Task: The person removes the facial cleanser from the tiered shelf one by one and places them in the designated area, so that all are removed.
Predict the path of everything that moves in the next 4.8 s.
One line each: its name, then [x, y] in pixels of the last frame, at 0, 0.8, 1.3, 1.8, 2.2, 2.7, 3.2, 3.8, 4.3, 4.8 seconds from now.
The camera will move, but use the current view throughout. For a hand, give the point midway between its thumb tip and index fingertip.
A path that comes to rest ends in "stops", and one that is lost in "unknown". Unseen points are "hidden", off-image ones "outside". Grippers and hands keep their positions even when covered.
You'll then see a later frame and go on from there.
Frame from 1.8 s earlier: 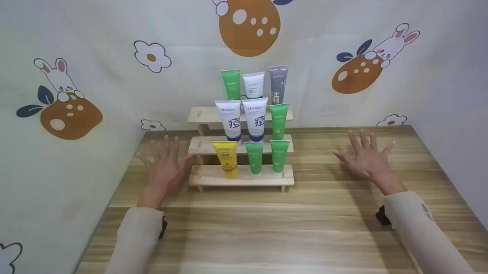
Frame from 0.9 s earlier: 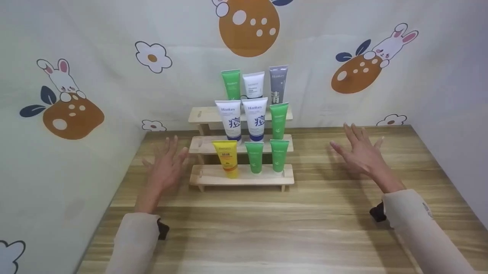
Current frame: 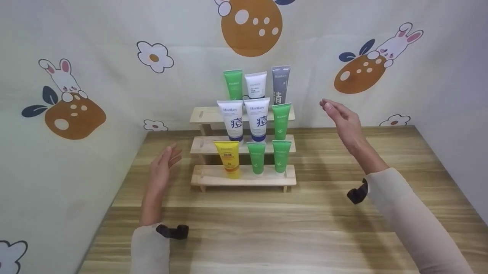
gray cleanser tube: [280, 88] [280, 88] [280, 88] [280, 88] [283, 86] [305, 85] [315, 97] [315, 119] [311, 132] [307, 143]
left hand: [169, 147] [182, 165] [189, 174] [191, 178] stops
right hand: [321, 106] [298, 83] [285, 76] [279, 79] [283, 79] [304, 75] [315, 87] [316, 107] [310, 121] [307, 131]

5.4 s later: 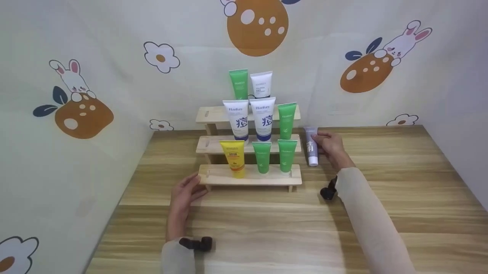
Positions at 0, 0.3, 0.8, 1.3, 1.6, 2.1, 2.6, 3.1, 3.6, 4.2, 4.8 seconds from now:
right hand: [311, 136] [312, 137] [309, 140] [308, 142] [310, 142] [315, 122] [303, 96] [283, 80] [271, 77] [264, 82] [271, 74]

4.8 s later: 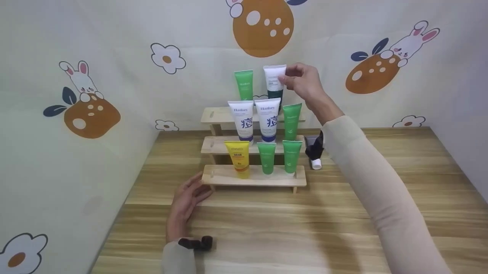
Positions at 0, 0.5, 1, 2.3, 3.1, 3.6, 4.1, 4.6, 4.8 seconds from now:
white and dark green tube: [275, 88] [295, 84] [312, 91] [327, 128] [331, 146] [329, 150] stops
right hand: [276, 75] [297, 69] [315, 74] [330, 113] [334, 132] [331, 137] [330, 138] [331, 141] [332, 142]

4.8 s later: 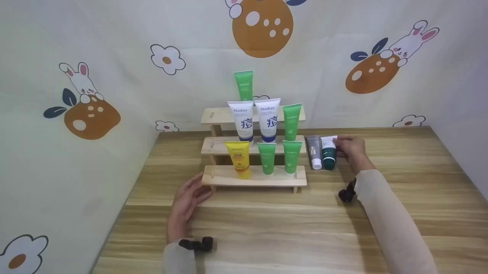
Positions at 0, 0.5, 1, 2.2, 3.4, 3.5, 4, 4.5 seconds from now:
right hand: [333, 142] [334, 141] [331, 127] [294, 86] [253, 74] [251, 75] [247, 78] [244, 79]

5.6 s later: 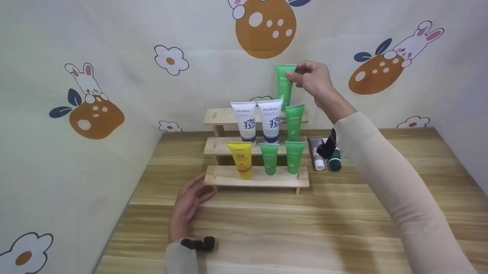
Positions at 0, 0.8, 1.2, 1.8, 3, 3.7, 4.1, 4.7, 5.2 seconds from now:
light green cleanser tube: [284, 88] [317, 92] [331, 105] [346, 124] [349, 150] [347, 152] stops
right hand: [285, 73] [321, 75] [334, 87] [348, 106] [349, 134] [347, 139] [350, 140] [347, 124] [329, 111]

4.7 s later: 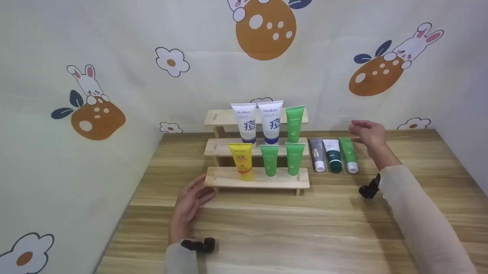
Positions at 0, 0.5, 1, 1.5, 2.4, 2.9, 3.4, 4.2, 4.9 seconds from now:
light green cleanser tube: [294, 126] [294, 126] [294, 126] [294, 126] [299, 126] [317, 127] [335, 133] [364, 143] [370, 154]
right hand: [348, 125] [329, 112] [310, 114] [299, 117] [298, 119] [316, 118] [336, 123] [365, 130] [370, 141]

